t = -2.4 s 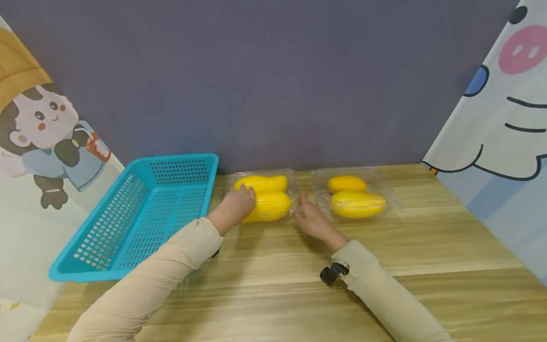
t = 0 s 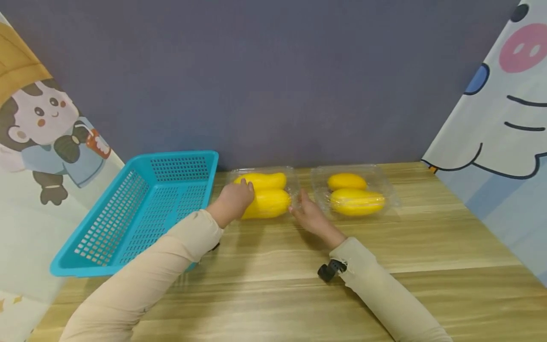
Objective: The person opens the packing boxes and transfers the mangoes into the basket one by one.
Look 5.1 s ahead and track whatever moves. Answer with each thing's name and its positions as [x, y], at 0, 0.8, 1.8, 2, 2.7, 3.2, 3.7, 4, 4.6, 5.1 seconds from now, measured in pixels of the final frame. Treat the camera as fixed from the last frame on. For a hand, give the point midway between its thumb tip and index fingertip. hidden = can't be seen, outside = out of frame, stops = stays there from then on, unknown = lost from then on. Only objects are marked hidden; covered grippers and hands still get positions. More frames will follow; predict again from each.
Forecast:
left hand: [248, 197] [285, 199] [293, 195] [293, 195] [293, 195] [294, 203] [293, 203] [294, 203] [290, 200] [287, 196]

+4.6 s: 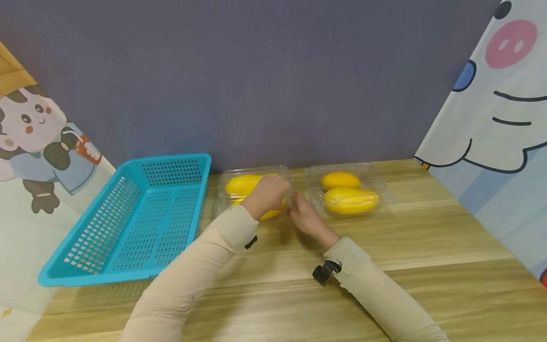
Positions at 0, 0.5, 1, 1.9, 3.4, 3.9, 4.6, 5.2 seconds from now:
clear plastic clamshell box: [254, 193] [255, 193] [255, 193] [255, 190] [254, 178] stops
left hand: [284, 200] [281, 197] [276, 191] [266, 167] [255, 129] [254, 125] [251, 124] [257, 147]

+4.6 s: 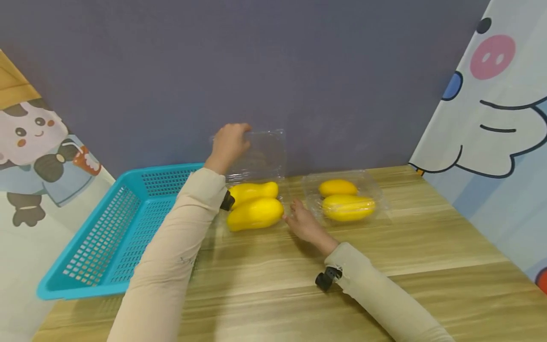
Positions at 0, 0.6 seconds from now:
left hand: [249, 133] [254, 155]

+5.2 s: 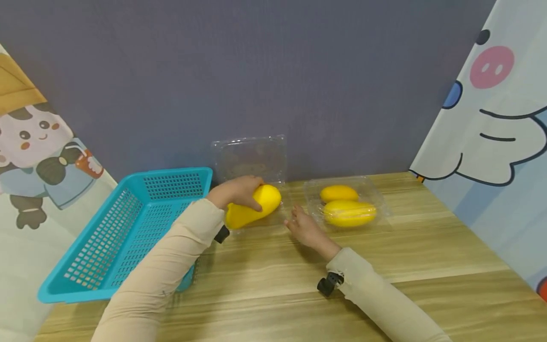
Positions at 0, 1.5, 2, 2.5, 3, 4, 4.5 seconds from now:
large yellow mango: [254, 206] [245, 187] [240, 184] [234, 179] [225, 176] [208, 178] [197, 181]
left hand: [265, 198] [251, 176] [244, 173] [234, 164] [222, 161] [201, 164] [188, 166]

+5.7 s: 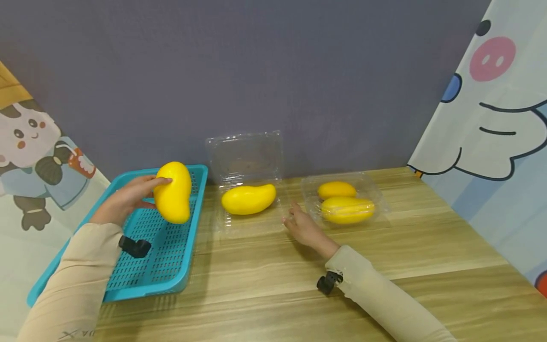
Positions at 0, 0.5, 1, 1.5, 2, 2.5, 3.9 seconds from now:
large yellow mango: [174, 193] [175, 200] [179, 209] [180, 216] [180, 221] [179, 223] [174, 224]
left hand: [165, 177] [169, 185] [177, 194] [177, 201] [180, 208] [180, 211] [167, 194]

